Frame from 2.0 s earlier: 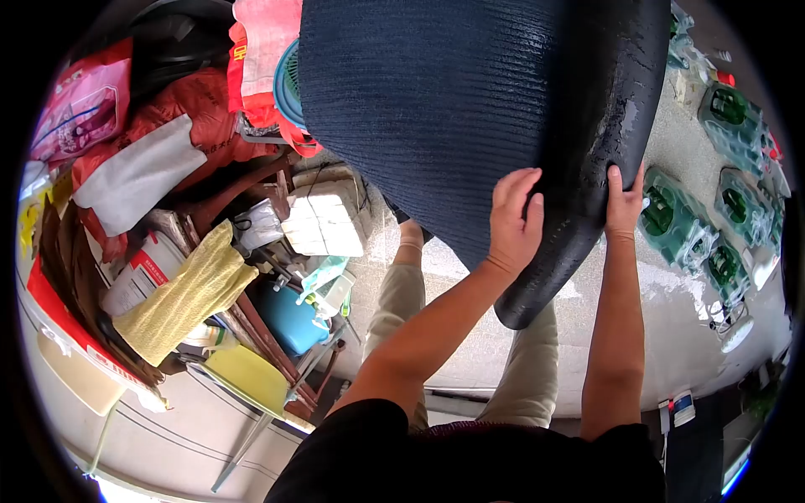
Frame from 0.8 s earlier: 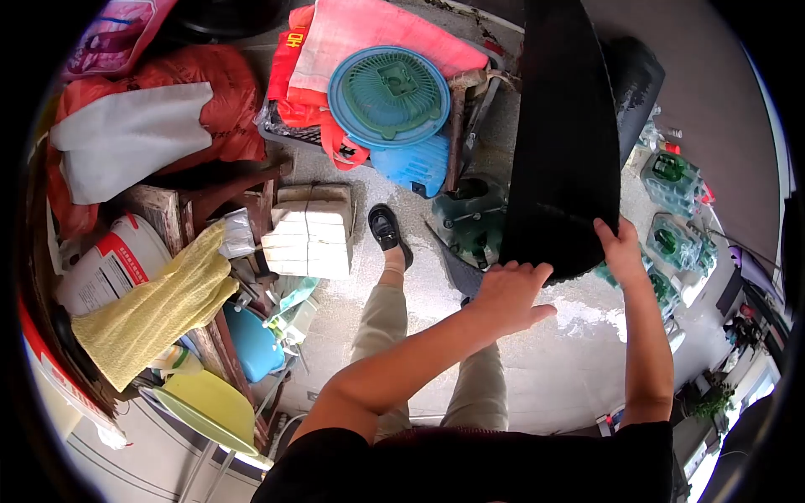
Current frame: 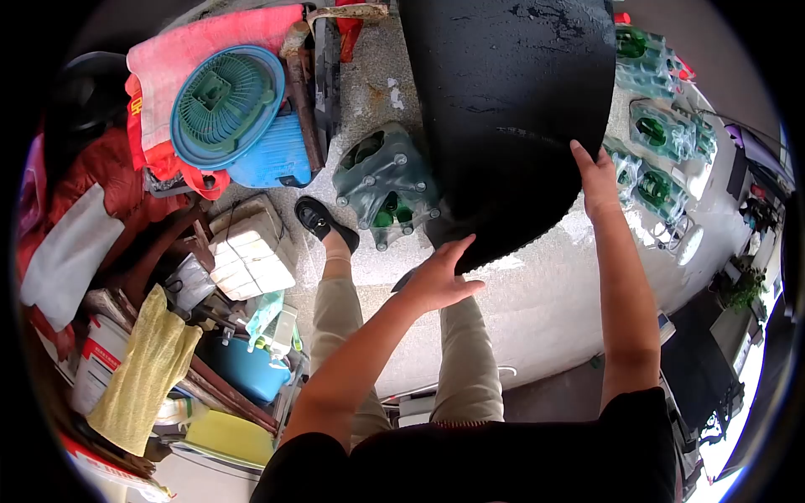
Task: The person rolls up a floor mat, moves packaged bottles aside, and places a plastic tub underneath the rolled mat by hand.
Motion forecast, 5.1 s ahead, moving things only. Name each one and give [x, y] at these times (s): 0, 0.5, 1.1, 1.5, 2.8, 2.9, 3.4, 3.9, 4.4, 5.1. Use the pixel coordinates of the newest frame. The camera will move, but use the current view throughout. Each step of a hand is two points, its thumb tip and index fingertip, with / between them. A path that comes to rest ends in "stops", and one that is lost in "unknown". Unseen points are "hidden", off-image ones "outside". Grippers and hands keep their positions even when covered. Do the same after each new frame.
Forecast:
dark blue floor mat with black rubber backing: [516, 119] [493, 104] stops
dark plastic crate filled with red bags and pink cloth: [233, 94] [233, 94] [234, 100] [223, 109] [205, 103] [206, 101] [208, 111] [212, 107] [222, 115] [222, 115]
round blue plastic lid with green grille: [228, 107] [228, 107] [232, 115] [209, 133] [190, 138] [191, 141] [194, 158] [229, 191] [210, 193] [207, 198]
left hand: [489, 291]/[477, 241] [259, 214]/[257, 214] [204, 182]/[218, 181] [171, 161]/[176, 157] [146, 161]/[145, 154] [147, 157]/[146, 149] [155, 176]/[154, 179] [235, 251]/[240, 227] [217, 250]/[225, 225] [368, 276]/[374, 262]
right hand: [576, 142]/[577, 134] [427, 127]/[433, 101] [321, 109]/[342, 108] [261, 181]/[271, 179] [233, 108]/[256, 102] [238, 117]/[260, 109] [245, 141]/[265, 138] [258, 143]/[272, 134] [248, 209]/[257, 180] [531, 240]/[537, 237]

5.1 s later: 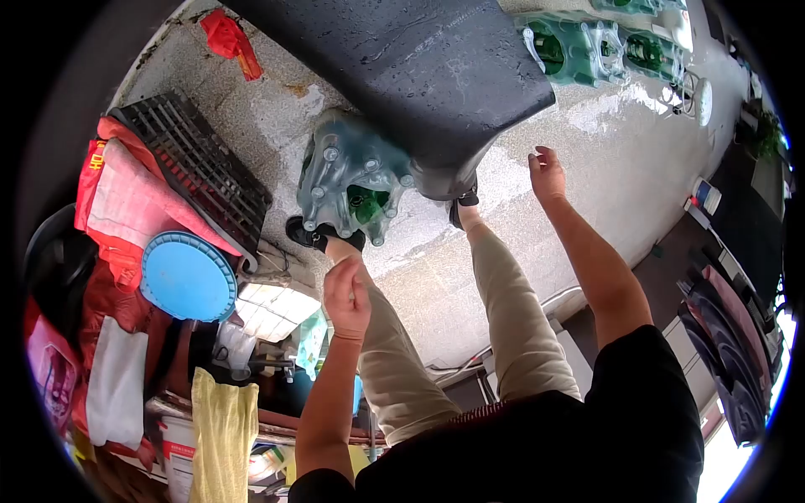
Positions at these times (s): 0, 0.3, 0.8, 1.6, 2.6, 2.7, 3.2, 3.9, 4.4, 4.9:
dark blue floor mat with black rubber backing: [415, 69] [415, 69] [417, 111] [451, 117] [350, 196] [346, 198] [335, 164] [256, 107] [197, 184] [157, 193]
left hand: [359, 279]/[357, 264] [413, 206]/[409, 201] [405, 168]/[408, 163] [446, 263]/[447, 246] [380, 289]/[370, 285] [373, 288]/[367, 287] [390, 326]/[348, 299] [404, 298]/[381, 271] [245, 387]/[229, 372] [211, 372]/[197, 355]
right hand: [529, 156]/[534, 150] [529, 137]/[527, 138] [470, 123]/[454, 127] [524, 178]/[507, 170] [410, 234]/[432, 198] [409, 238]/[433, 199] [400, 246]/[433, 200] [393, 247]/[446, 203] [383, 246]/[438, 209] [391, 227]/[422, 186]

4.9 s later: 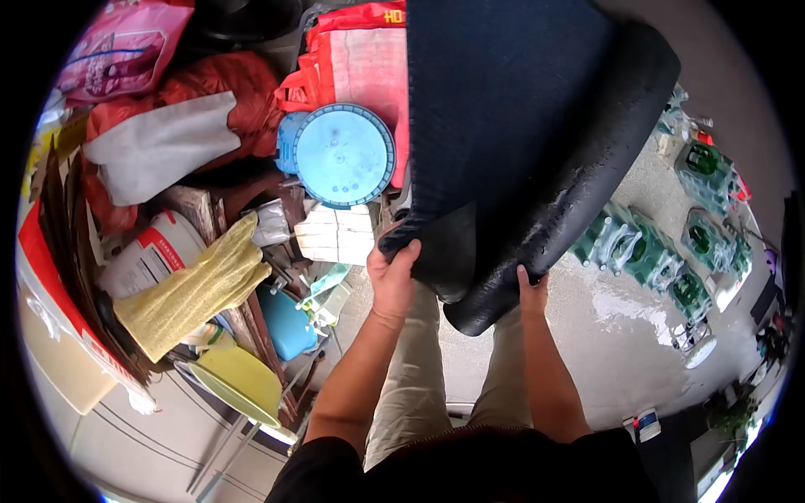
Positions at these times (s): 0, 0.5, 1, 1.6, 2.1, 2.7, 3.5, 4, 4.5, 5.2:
dark blue floor mat with black rubber backing: [522, 151] [517, 112] [481, 108] [513, 125] [452, 79] [488, 105] [529, 108] [508, 130] [502, 137] [444, 109]
dark plastic crate filled with red bags and pink cloth: [352, 75] [352, 75] [352, 75] [375, 77] [354, 44] stops
left hand: [413, 244]/[409, 224] [435, 256]/[430, 226] [404, 220]/[405, 181] [418, 145]/[401, 113] [438, 137]/[420, 117] [379, 92]/[374, 84] [433, 159]/[428, 140] [402, 166]/[395, 147] [359, 156]/[346, 140] [328, 204]/[313, 172]
right hand: [519, 267]/[540, 262] [549, 181]/[557, 163] [484, 111]/[467, 81] [545, 172]/[538, 114] [391, 142]/[390, 88] [553, 115]/[606, 110] [632, 202]/[619, 208] [580, 198]/[608, 212] [598, 171]/[571, 161] [539, 130]/[507, 123]

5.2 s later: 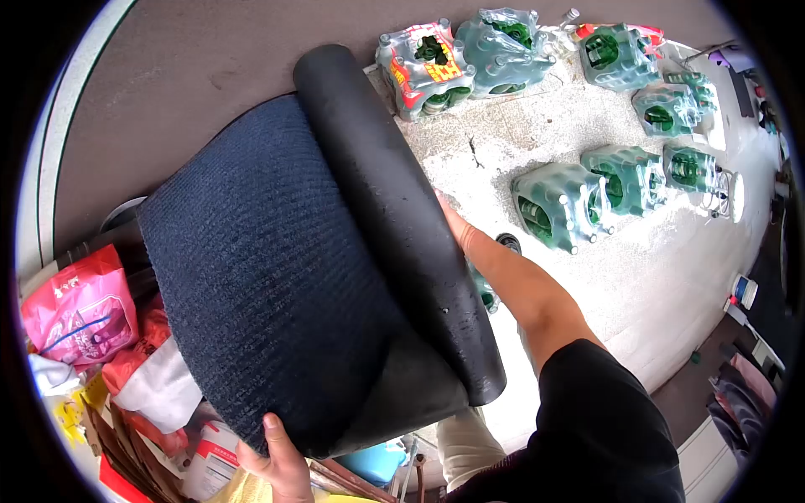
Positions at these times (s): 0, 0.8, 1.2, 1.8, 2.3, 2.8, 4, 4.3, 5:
dark blue floor mat with black rubber backing: [321, 264] [352, 259] [385, 270] [338, 246] [314, 259] [328, 232] [388, 281] [414, 293] [428, 298]
left hand: [267, 418]/[250, 398] [330, 485]/[289, 472] outside [258, 335]/[246, 330] [175, 220]/[194, 228] [213, 218]/[196, 226] [479, 340]/[457, 330] [492, 337]/[463, 335] [368, 369]/[356, 375]
right hand: [433, 186]/[405, 200] [500, 199]/[478, 209] [440, 260]/[448, 206] [469, 244]/[471, 197] [465, 243]/[467, 198] [457, 246]/[466, 197] unknown

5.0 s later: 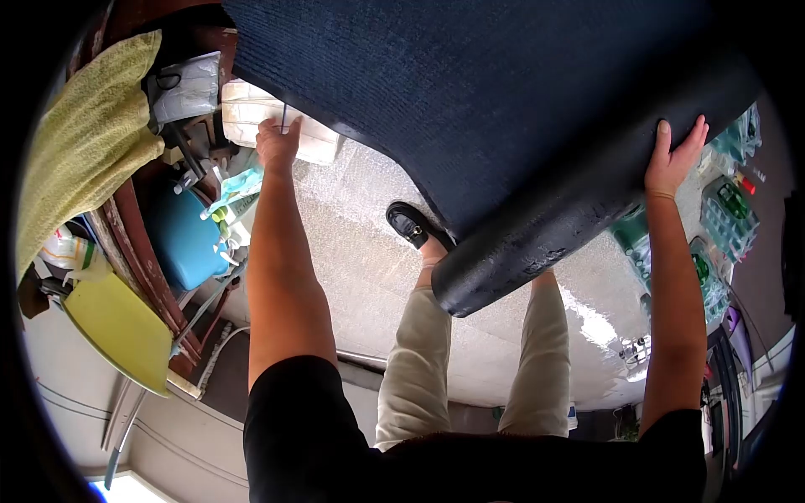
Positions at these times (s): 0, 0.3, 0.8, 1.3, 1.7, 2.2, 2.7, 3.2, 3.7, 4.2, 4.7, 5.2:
dark blue floor mat with black rubber backing: [509, 113] [494, 109] [510, 100] [521, 95] [530, 91] [580, 45] [562, 51] [613, 76] [623, 92] [614, 116] [583, 91] [626, 141]
white block bundle tied with string: [277, 122] [295, 137] [268, 169] [336, 244] [339, 238] stops
shrink-wrapped pack of green bottles: [663, 227] [663, 227] [663, 227] [663, 227] [663, 227] [663, 227] [663, 227] [663, 227] [663, 227] [663, 227] [647, 230] [632, 216]
left hand: [296, 122]/[272, 119] [325, 140]/[315, 155] [304, 188]/[284, 176] [343, 270]/[342, 264] [375, 248]/[367, 232] [441, 240]/[455, 246] [440, 252]/[449, 259] [461, 269]/[470, 264] [485, 281]/[483, 269] [505, 296]/[511, 283] [506, 322]/[522, 306] [535, 368]/[545, 349]

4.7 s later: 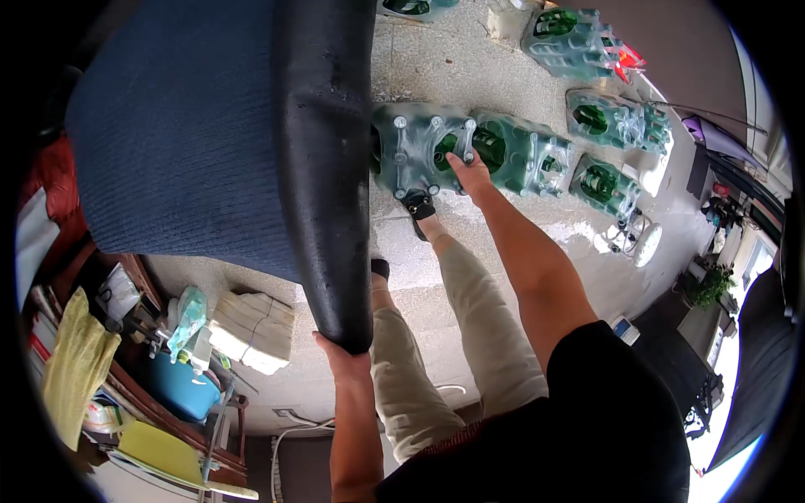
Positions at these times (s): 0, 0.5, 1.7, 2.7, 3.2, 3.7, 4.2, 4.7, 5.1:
dark blue floor mat with black rubber backing: [233, 145] [252, 152] [279, 121] [298, 119] [292, 99] [276, 98] [321, 96] [316, 132] [321, 119]
shrink-wrapped pack of green bottles: [421, 151] [385, 158] hidden hidden hidden [487, 104] hidden hidden hidden
left hand: [311, 333]/[334, 311] [335, 360]/[359, 336] [391, 301]/[401, 289] [387, 290]/[398, 277] [384, 289]/[397, 276] [382, 293]/[393, 282] [395, 297]/[402, 285] [398, 295]/[408, 279] [428, 298]/[432, 281]
right hand: [447, 154]/[458, 147] [383, 181]/[411, 166] [430, 171]/[413, 141] [520, 164]/[540, 145] [517, 163]/[517, 151] [557, 29]/[561, 14] [402, 107]/[396, 85] [424, 99]/[420, 88] [434, 81]/[432, 74]

